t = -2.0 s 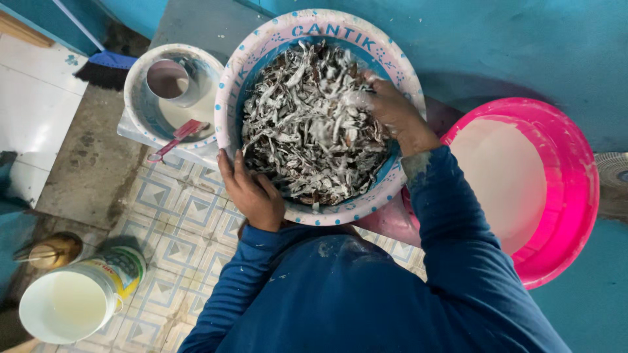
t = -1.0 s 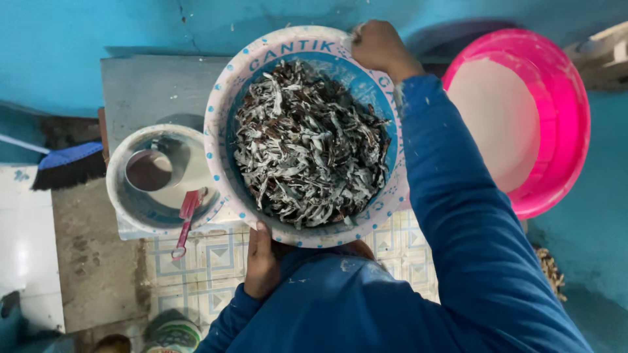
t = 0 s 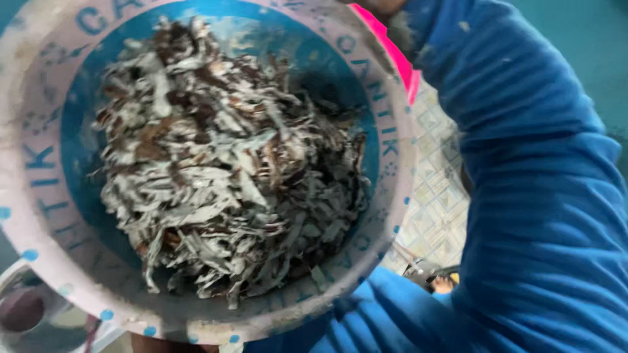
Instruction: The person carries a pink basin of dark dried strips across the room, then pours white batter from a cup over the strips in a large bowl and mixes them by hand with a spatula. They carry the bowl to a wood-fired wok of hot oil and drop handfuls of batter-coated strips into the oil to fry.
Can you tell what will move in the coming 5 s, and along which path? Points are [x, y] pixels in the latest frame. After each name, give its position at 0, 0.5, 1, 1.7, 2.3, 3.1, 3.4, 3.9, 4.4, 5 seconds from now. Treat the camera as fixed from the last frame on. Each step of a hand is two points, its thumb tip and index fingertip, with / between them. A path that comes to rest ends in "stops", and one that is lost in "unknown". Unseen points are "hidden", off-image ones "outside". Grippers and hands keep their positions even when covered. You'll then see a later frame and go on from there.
pink and blue plastic basin: [201, 152] [423, 84] [533, 40] [589, 151] outside outside outside outside outside outside
heap of batter-coated strips: [228, 165] [428, 96] [529, 49] [584, 158] [626, 255] outside outside outside outside outside
left hand: [147, 329]/[158, 277] [377, 207]/[361, 180] [475, 90]/[457, 91] [513, 126]/[501, 136] outside/[606, 211] outside outside outside outside outside
right hand: [272, 11]/[287, 16] outside unknown

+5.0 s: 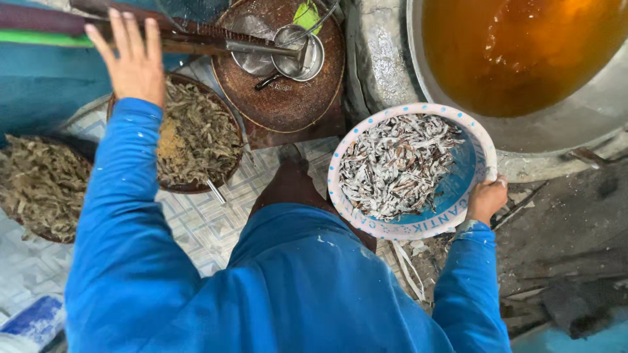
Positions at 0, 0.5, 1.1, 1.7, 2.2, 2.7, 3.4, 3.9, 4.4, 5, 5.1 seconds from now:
pink and blue plastic basin: [412, 171] [408, 173] [410, 167] [406, 169] [402, 171] [409, 175] [429, 179] [426, 179] [418, 173] [407, 161] [407, 161]
long metal spatula with purple handle: [157, 35] [171, 73] [229, 161] [386, 40] outside outside stops
mesh strainer with long wooden handle: [186, 29] [186, 29] [186, 29] [186, 29] [186, 29] [186, 29] [218, 31] [226, 39] [252, 83] [255, 96] [289, 72]
heap of batter-coated strips: [397, 166] [396, 165] [398, 160] [397, 161] [398, 165] [397, 168] [410, 175] [407, 172] [405, 164] [403, 157] [404, 155]
left hand: [153, 51]/[153, 15] [141, 79]/[137, 68] [121, 249]/[114, 228] [337, 82]/[338, 58] [457, 7]/outside [385, 50]/[391, 34] [135, 1]/outside [151, 27]/[136, 16] [198, 137]/[197, 126] [144, 185]/[152, 153] [149, 165]/[168, 128]
right hand: [493, 173]/[496, 170] [493, 173]/[497, 170] [492, 173]/[497, 165] [496, 171]/[503, 160] [488, 175]/[499, 163] [491, 169]/[499, 167] [505, 170]/[511, 171] [503, 170]/[510, 170] [498, 169]/[506, 167] [486, 169]/[495, 163] [485, 168]/[494, 162]

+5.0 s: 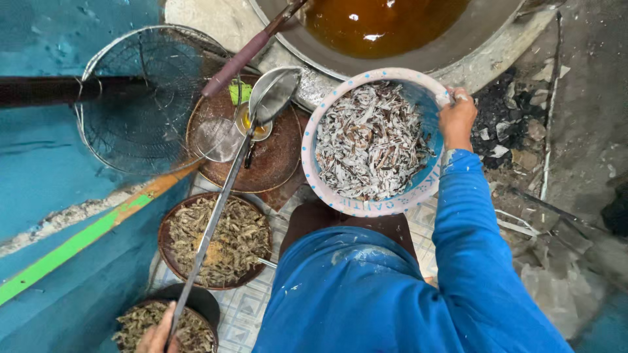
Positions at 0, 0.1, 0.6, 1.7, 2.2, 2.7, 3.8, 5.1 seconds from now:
pink and blue plastic basin: [377, 142] [376, 142] [372, 143] [372, 147] [372, 147] [376, 145] [383, 133] [385, 132]
mesh strainer with long wooden handle: [228, 186] [230, 155] [305, 71] outside [345, 26] [361, 51] [321, 114] [303, 120]
left hand: [188, 310]/[179, 284] [174, 297]/[167, 262] [275, 147]/[276, 122] [321, 70]/[316, 22] [320, 78]/[326, 40] [319, 83]/[331, 63] [276, 243]/[271, 208] [266, 245]/[258, 218]
right hand: [445, 97]/[448, 86] [444, 97]/[447, 86] [441, 99]/[444, 82] [438, 112]/[439, 96] [437, 111]/[439, 95] [443, 101]/[445, 85] [442, 77]/[445, 74] [439, 73]/[443, 69]

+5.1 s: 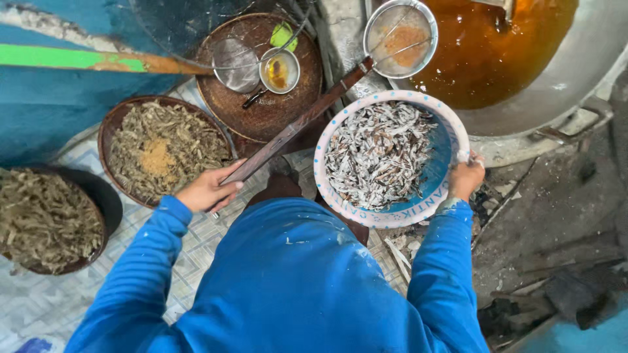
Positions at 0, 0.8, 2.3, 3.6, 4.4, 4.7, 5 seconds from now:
mesh strainer with long wooden handle: [324, 103] [217, 112] [208, 70] stops
heap of batter-coated strips: [379, 155] [382, 157] [381, 158] [376, 159] [381, 160] [384, 160] [372, 166]
left hand: [239, 188]/[245, 160] [170, 150]/[174, 135] [204, 74]/[198, 81] [322, 165]/[325, 181] [328, 162]/[330, 180] stops
right hand: [464, 141]/[468, 139] [462, 148]/[469, 141] [464, 156]/[472, 155] [406, 188]/[399, 181] [414, 150]/[401, 150] [417, 187]/[409, 186] [415, 179]/[416, 177]

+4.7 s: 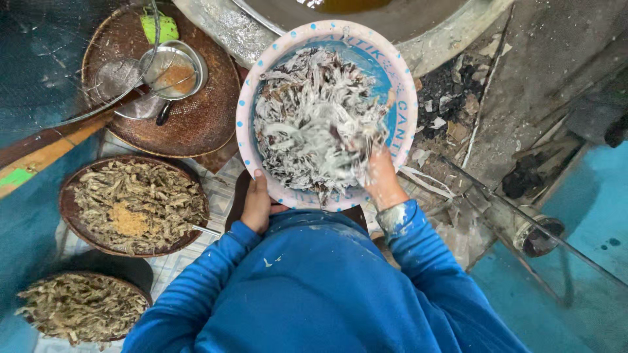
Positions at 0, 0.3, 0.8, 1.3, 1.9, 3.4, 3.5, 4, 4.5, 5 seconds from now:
heap of batter-coated strips: [318, 122] [315, 127] [304, 124] [311, 120] [305, 122] [313, 117] [312, 118] [304, 122] stops
right hand: [365, 134]/[358, 135] [364, 118]/[367, 113] [335, 93]/[324, 83] [360, 136]/[366, 111] [336, 110]/[323, 108] outside outside [326, 80]/[316, 71] [377, 38]/[362, 19] [325, 92]/[323, 77]

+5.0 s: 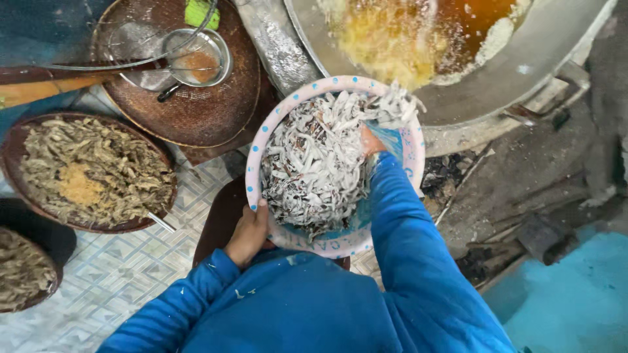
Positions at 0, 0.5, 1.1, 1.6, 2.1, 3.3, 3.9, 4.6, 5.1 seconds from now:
left hand: [266, 193]/[266, 208] [260, 189]/[266, 199] [261, 186]/[266, 198] [264, 185]/[260, 199] [266, 188]/[262, 202] [269, 186]/[260, 199] [274, 189]/[261, 199] [276, 193]/[259, 202] [278, 202]/[257, 210]
right hand: [343, 141]/[345, 125] [392, 131]/[382, 115] [461, 98]/[453, 88] [346, 129]/[344, 129] [443, 96]/[427, 89] [398, 101]/[391, 81] [399, 118]/[403, 108] [364, 124]/[355, 112] [365, 137]/[368, 126]

